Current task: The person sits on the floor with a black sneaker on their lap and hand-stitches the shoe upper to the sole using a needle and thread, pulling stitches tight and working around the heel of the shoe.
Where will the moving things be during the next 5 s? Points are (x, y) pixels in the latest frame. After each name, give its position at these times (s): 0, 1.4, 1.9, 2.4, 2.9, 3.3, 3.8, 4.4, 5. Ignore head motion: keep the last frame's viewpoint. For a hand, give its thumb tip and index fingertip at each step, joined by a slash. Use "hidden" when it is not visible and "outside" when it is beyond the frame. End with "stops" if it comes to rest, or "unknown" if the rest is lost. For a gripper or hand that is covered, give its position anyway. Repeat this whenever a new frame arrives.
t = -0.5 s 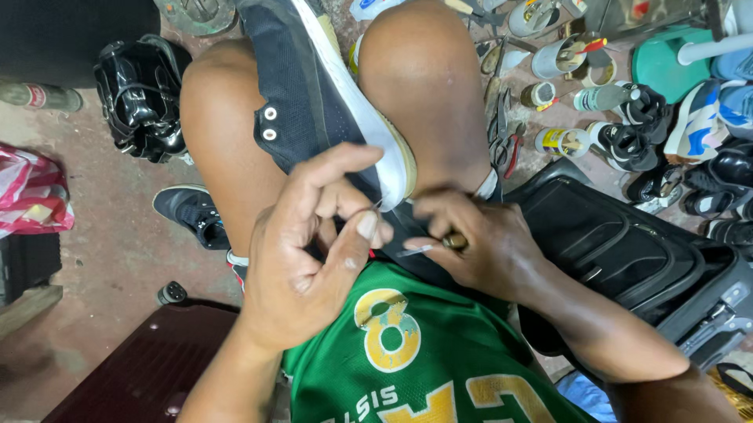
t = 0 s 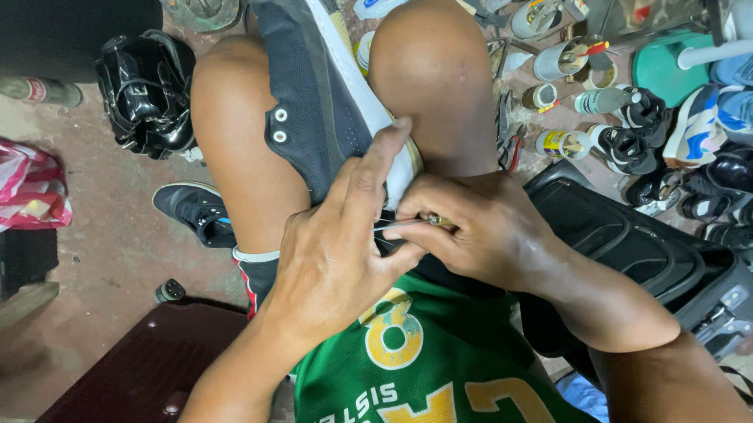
black sneaker with white sole: (329, 100) (337, 117) (330, 116) (326, 115) (329, 113) (330, 113) (328, 115) (334, 117) (320, 97)
stitching awl needle: (433, 220) (489, 211) (444, 191) (444, 186) (436, 190) (462, 199) (448, 164) (471, 203) (420, 155)
white thread: (382, 224) (413, 210) (417, 126) (414, 116) (279, 208) (423, 113) (423, 107) (258, 187) (242, 196)
left hand: (420, 245)/(397, 123) (319, 199)/(309, 192) (329, 200)/(325, 196) (299, 185)/(277, 220) (167, 217)/(146, 226) (323, 196)/(315, 199) (312, 197)/(291, 205) (331, 193)/(320, 199) (350, 197)/(342, 206)
right hand: (397, 227)/(412, 215) (439, 248)/(452, 168) (395, 207)/(407, 159) (391, 210)/(407, 152) (388, 209)/(410, 155) (433, 237)/(437, 138) (445, 179)/(439, 151) (482, 162)/(473, 185) (383, 147)/(409, 157)

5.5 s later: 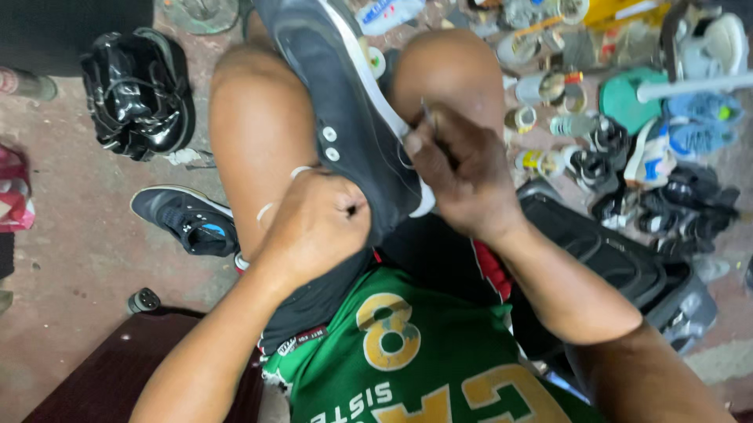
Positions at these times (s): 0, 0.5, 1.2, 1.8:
black sneaker with white sole: (353, 118) (358, 129) stops
stitching awl needle: (429, 122) (447, 168) (469, 227) (438, 208)
white thread: (406, 159) (466, 192) (477, 189) (477, 189)
left hand: (360, 206)/(342, 216) (388, 209)/(370, 205) (388, 214)/(381, 200) (403, 211)/(383, 212)
right hand: (409, 138)/(424, 158) (642, 92)/(617, 106) (465, 220)/(444, 200) (471, 231)/(444, 202)

